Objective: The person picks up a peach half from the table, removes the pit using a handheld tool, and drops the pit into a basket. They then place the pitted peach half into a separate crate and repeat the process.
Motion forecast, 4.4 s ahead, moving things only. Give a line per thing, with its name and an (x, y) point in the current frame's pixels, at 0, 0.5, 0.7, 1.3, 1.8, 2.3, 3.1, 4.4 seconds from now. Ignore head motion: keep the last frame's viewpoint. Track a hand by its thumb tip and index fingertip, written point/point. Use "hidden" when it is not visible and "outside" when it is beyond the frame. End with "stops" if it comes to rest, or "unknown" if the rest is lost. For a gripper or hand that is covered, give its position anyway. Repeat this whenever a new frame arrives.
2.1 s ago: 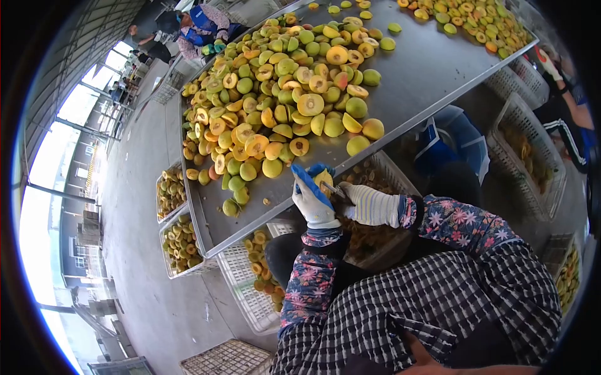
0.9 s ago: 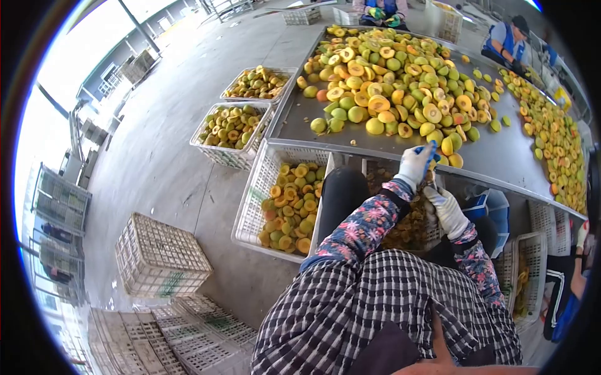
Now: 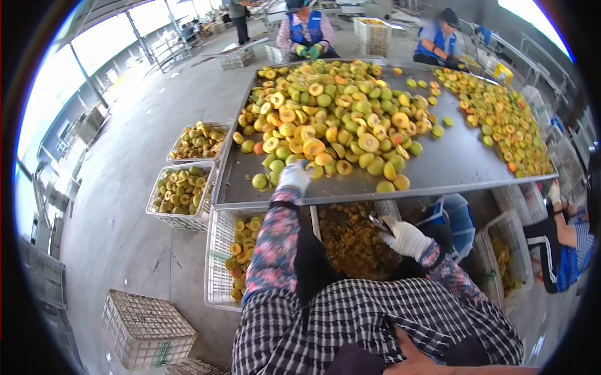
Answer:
metal pitting tool: (379, 224) (379, 225) (374, 212) (396, 185) (391, 191) (379, 182) (382, 174) (381, 192)
large yellow peach half: (311, 164) (307, 157) (306, 154) (300, 184) stops
orange peach half: (314, 147) (314, 147) (314, 147) (314, 147) (370, 180) (356, 178) stops
small yellow peach half: hidden hidden hidden hidden hidden hidden (370, 189) (357, 189)
left hand: (313, 169)/(304, 164) (321, 169)/(307, 157) (313, 159)/(314, 155) (351, 169)/(340, 163) (373, 177)/(362, 166) (338, 160)/(357, 155) (366, 179)/(367, 167) (346, 179)/(355, 172)
right hand: (382, 236)/(383, 220) (382, 236)/(381, 221) (375, 224)/(375, 211) (393, 193)/(391, 193) (391, 200)/(387, 198) (379, 194)/(380, 186) (373, 183)/(371, 178) (375, 207)/(383, 194)

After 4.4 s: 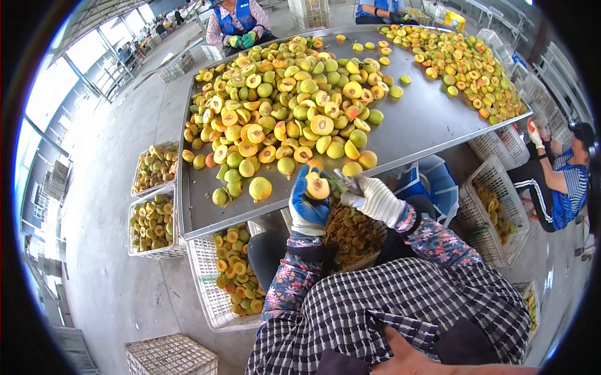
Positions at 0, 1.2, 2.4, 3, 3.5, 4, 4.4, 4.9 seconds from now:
metal pitting tool: (345, 182) (333, 203) (350, 208) (356, 222) (351, 211) (322, 186) (325, 196) (326, 207)
large yellow peach half: (260, 188) (260, 188) (260, 188) (261, 188) (262, 168) (308, 187) (311, 194) (312, 203)
small yellow peach half: (317, 186) (321, 196) (326, 203) hidden hidden hidden hidden hidden
left hand: (302, 178)/(311, 166) (301, 176)/(319, 176) (318, 180)/(328, 186) (261, 185)/(249, 175) (247, 161)/(256, 153) (283, 173)/(301, 162) (290, 178)/(306, 170) (303, 186)/(312, 182)
right hand: (341, 201)/(347, 183) (340, 215)/(342, 204) (357, 221)/(356, 229) (365, 231)/(360, 216) (359, 224)/(359, 211) (328, 202)/(331, 188) (330, 211)/(335, 196) (331, 224)/(327, 211)

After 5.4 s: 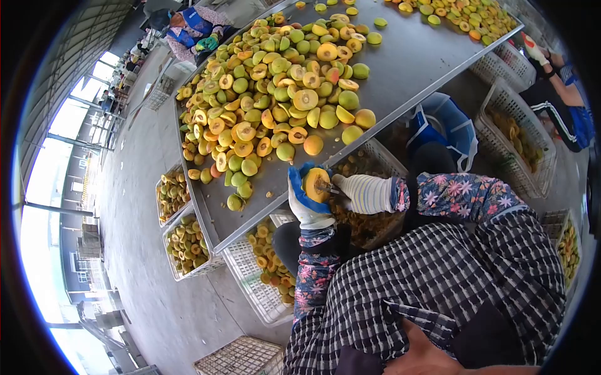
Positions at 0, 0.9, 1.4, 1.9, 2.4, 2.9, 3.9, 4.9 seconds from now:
metal pitting tool: (330, 187) (331, 187) (338, 190) (339, 194) (340, 183) (360, 186) (350, 191) (332, 189)
large yellow peach half: (317, 185) (321, 181) (329, 179) (332, 183) (330, 186) (276, 224) hidden hidden
small green peach half: (235, 202) (235, 202) (235, 202) (235, 202) (235, 202) (235, 202) (232, 197) (318, 185)
left hand: (291, 173)/(306, 166) (312, 174)/(313, 166) (315, 173)/(318, 168) (309, 168)/(323, 167) (305, 171)/(317, 169) (265, 218)/(264, 210) (219, 199)/(227, 185) (294, 175)/(314, 167)
right hand: (338, 195)/(340, 193) (337, 203)/(332, 193) (337, 204)/(335, 193) (337, 209)/(345, 211) (345, 197)/(353, 205) (364, 189)/(369, 198) (358, 203)/(357, 198) (339, 198)/(336, 194)

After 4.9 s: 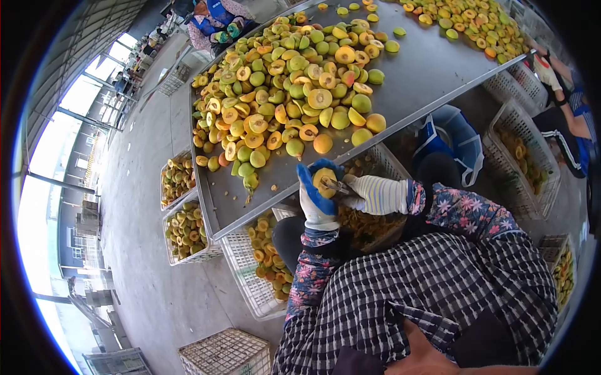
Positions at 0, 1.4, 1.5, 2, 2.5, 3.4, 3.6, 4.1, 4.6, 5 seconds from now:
metal pitting tool: (338, 187) (345, 188) (347, 193) (369, 177) (411, 126) hidden hidden hidden hidden hidden
small green peach half: (325, 181) (333, 178) (328, 179) (305, 192) (264, 211) (245, 275) (241, 272) (251, 271) hidden hidden
left hand: (302, 169)/(323, 163) (308, 158)/(327, 163) (307, 160)/(322, 162) (297, 178)/(297, 168) (261, 205)/(253, 195) (236, 262)/(248, 260) (234, 261)/(248, 260) (258, 270)/(250, 265) (248, 272)/(250, 273) (242, 261)/(242, 263)
right hand: (344, 196)/(341, 192) (348, 198)/(353, 206) (353, 205)/(357, 206) (384, 187)/(383, 173) (420, 140)/(416, 125) (423, 184)/(424, 186) (415, 183)/(415, 185) (413, 182)/(414, 182) (422, 177)/(421, 175) (459, 165)/(453, 161)

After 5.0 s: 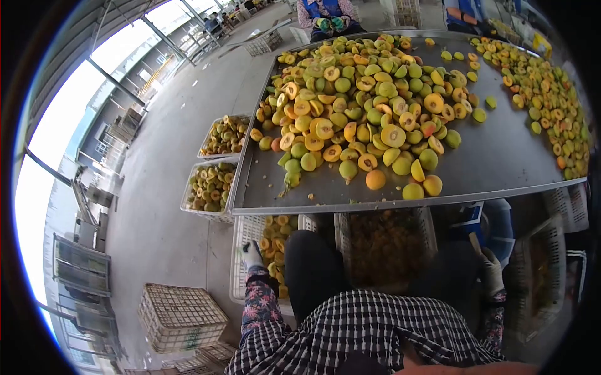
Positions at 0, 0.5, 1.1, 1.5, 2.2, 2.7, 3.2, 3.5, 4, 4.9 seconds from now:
wooden-handled pitting tool: (476, 246) (510, 295) (553, 265) (529, 274) (516, 226) (396, 203) (382, 207) (373, 211) (380, 225) (381, 217)
pale yellow peach half: hidden hidden hidden hidden (364, 170) (373, 193) (368, 200) (366, 204) (372, 217) (371, 209)
left hand: (251, 240)/(250, 242) (298, 165)/(284, 155) (305, 152)/(296, 146) (333, 172)/(334, 163) (367, 169)/(358, 156) (360, 184)/(370, 173) (342, 180)/(373, 180) (338, 181)/(372, 185) (346, 186)/(378, 199) (366, 198)/(372, 189)
right hand: (480, 257)/(477, 250) (504, 320)/(503, 277) (524, 343)/(525, 318) (523, 332)/(517, 317) (500, 263)/(487, 234) (393, 210)/(391, 201) (380, 219)/(384, 205) (374, 224)/(375, 211) (380, 241)/(380, 227) (381, 232)/(383, 217)

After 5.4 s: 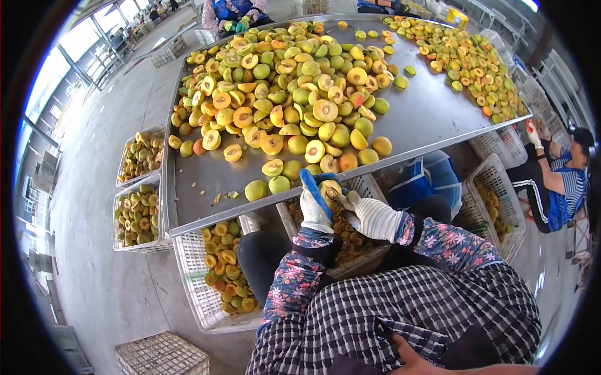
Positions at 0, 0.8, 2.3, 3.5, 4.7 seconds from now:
wooden-handled pitting tool: (342, 200) (342, 201) (342, 197) (351, 213) (362, 214)
pale yellow peach half: (330, 190) (331, 185) hidden (344, 193) hidden
left hand: (302, 172)/(331, 178) (308, 173)/(329, 173) (318, 173)/(324, 177) (329, 169)/(346, 176) (279, 156)/(264, 163)
right hand: (349, 217)/(342, 201) (340, 212)/(340, 212) (347, 214)/(334, 206) (352, 218)/(361, 224) (370, 231)/(362, 214)

